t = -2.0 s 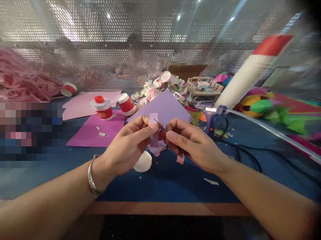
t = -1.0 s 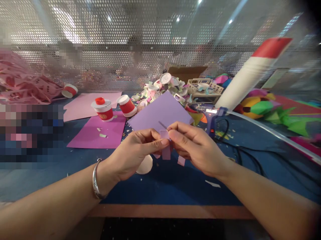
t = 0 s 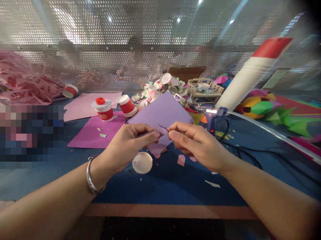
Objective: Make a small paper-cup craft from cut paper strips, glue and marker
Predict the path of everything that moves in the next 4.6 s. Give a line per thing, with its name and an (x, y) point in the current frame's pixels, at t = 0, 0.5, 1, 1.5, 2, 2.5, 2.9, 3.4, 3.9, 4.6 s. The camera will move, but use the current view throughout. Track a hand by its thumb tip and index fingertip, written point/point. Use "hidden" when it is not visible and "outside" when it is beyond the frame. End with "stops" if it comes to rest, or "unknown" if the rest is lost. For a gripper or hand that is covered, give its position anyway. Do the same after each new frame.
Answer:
small scissors with dark red handles: (167, 130) (167, 128) (167, 128) (167, 132) (168, 144) (168, 144) (168, 144) (169, 145) (166, 150) (164, 150)
narrow purple paper strip: (157, 135) (158, 133) (159, 132) (148, 129) (145, 131) (145, 131) (145, 131) (145, 132) (150, 136) (151, 136)
left hand: (163, 135)/(162, 139) (162, 132)/(159, 138) (165, 133)/(161, 137) (150, 122)/(147, 126) (147, 120)/(143, 124) (146, 120)/(143, 123) (146, 121)/(143, 123) (148, 121)/(143, 124) (156, 128)/(146, 131) (155, 127)/(147, 132)
right hand: (170, 131)/(171, 142) (170, 130)/(169, 138) (170, 129)/(168, 136) (165, 134)/(169, 140) (160, 150)/(163, 145) (160, 150)/(164, 145) (160, 150)/(164, 145) (160, 151)/(164, 146) (158, 156)/(161, 149) (158, 154)/(161, 153)

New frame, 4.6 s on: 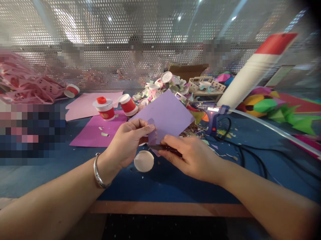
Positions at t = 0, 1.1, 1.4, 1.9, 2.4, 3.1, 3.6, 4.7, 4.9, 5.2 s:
small scissors with dark red handles: (166, 148) (176, 128) (175, 127) (177, 127) (173, 122) (166, 129) (167, 128) (169, 126) (169, 127) (166, 131)
narrow purple paper strip: (152, 134) (165, 144) (163, 144) (165, 133) (157, 136) (167, 146) (168, 144) (152, 130) stops
narrow purple paper strip: hidden hidden hidden (150, 133) (144, 129) (149, 137) (151, 138) (135, 127) stops
left hand: (157, 125)/(148, 130) (165, 129)/(169, 143) (163, 129)/(167, 145) (173, 137)/(169, 145) (163, 129)/(162, 143) (173, 133)/(169, 152) (176, 136)/(172, 151) (160, 131)/(156, 138) (158, 129)/(154, 137) (160, 132)/(158, 139)
right hand: (159, 152)/(163, 151) (166, 133)/(170, 133) (167, 133)/(169, 137) (169, 131)/(170, 134) (175, 122)/(170, 135) (170, 129)/(173, 146) (170, 129)/(176, 147) (173, 126)/(185, 141) (172, 127)/(185, 142) (169, 131)/(183, 145)

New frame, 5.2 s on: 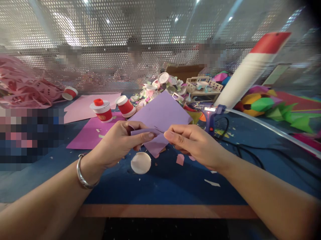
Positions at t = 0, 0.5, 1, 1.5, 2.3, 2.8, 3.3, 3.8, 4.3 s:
small scissors with dark red handles: (162, 132) (162, 132) (167, 124) (167, 125) (174, 137) (170, 152) (169, 155) (216, 158) (219, 164)
narrow purple paper strip: (146, 131) (148, 132) (159, 156) (161, 171) stops
narrow purple paper strip: (130, 127) (132, 128) (145, 148) (142, 142) (153, 134) (141, 126) (145, 132) (168, 178) (170, 173)
left hand: (156, 133)/(154, 140) (156, 135)/(156, 140) (171, 158)/(162, 166) (164, 147)/(159, 128) (158, 138)/(156, 132) (150, 127)/(145, 122) (155, 135)/(150, 121) (172, 181)/(179, 157) (162, 172)/(181, 153)
right hand: (164, 132)/(179, 146) (165, 133)/(181, 147) (168, 125)/(180, 138) (163, 129)/(174, 138) (164, 140)/(177, 144) (162, 157)/(172, 156) (166, 159)/(174, 157) (208, 160)/(218, 163) (210, 163)/(213, 157)

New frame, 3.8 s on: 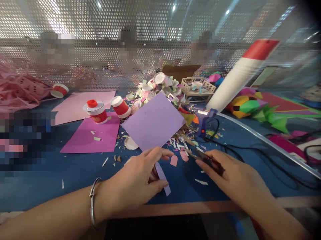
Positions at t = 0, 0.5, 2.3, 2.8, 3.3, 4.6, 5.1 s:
small scissors with dark red handles: (206, 159) (208, 164) (200, 165) stops
narrow purple paper strip: (162, 179) (165, 174) (167, 172) stops
light purple paper sheet: (154, 123) (154, 123) (125, 97) (120, 96) stops
white pen: hidden hidden (156, 134) (156, 134) (157, 135) (204, 181) (197, 177)
left hand: (166, 183)/(173, 160) (157, 175)/(175, 157) (123, 112)/(121, 110) (145, 139)/(153, 135) (147, 135)/(147, 136) (163, 173)/(168, 158) (166, 185)/(163, 180)
right hand: (199, 161)/(208, 163) (201, 164)/(204, 157) unknown

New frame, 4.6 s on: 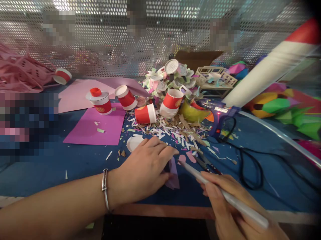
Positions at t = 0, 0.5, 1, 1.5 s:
white pen: (223, 193) (214, 188) (209, 188) (208, 188)
left hand: (169, 172)/(176, 157) (171, 186)/(169, 180) (171, 194)/(173, 180) (172, 195)/(172, 183)
right hand: (209, 183)/(202, 176) (203, 182)/(195, 174) (201, 185)/(193, 176) (201, 185)/(192, 174)

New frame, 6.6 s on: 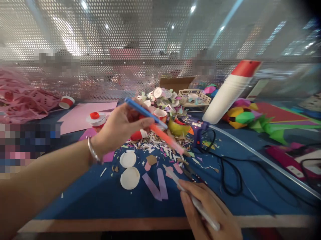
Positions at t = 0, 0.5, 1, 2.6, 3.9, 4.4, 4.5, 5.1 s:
white pen: (192, 197) (189, 191) (110, 176) stops
blue marker: (145, 113) (111, 143) hidden hidden (178, 178) (178, 181) (177, 180) (181, 184)
orange marker: (166, 137) (119, 177) hidden (98, 179) stops
left hand: (153, 120)/(150, 114) (120, 151)/(118, 150) unknown
right hand: (186, 194)/(180, 184) (185, 193)/(178, 179) (117, 202)/(106, 189) unknown

